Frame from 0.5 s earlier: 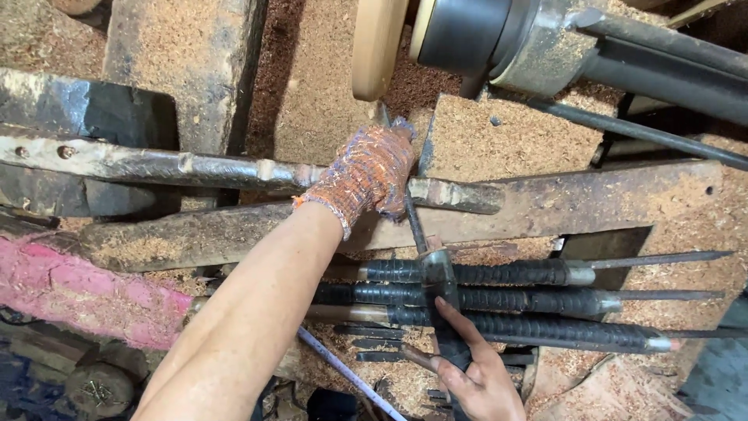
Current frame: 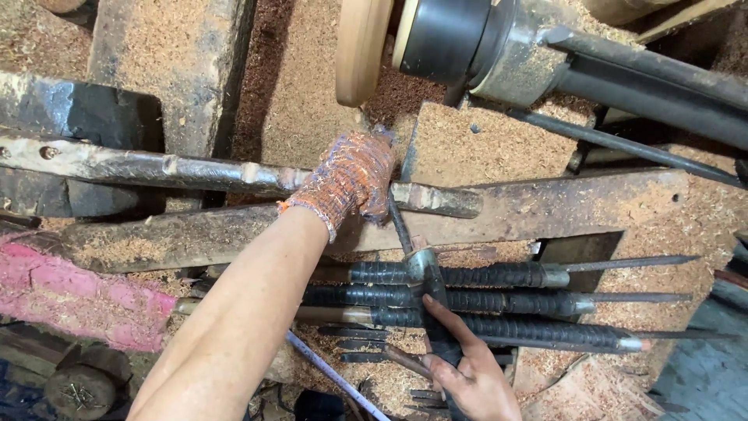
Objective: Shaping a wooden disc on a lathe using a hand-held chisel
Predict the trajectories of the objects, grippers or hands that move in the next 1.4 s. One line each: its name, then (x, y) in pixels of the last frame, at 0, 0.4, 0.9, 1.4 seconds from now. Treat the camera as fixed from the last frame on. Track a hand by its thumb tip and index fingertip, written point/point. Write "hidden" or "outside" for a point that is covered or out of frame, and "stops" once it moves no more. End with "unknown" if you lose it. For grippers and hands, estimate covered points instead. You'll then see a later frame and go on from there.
right hand: (429, 354)/(425, 301) (440, 354)/(432, 300) (437, 358)/(431, 303) (411, 356)/(407, 312)

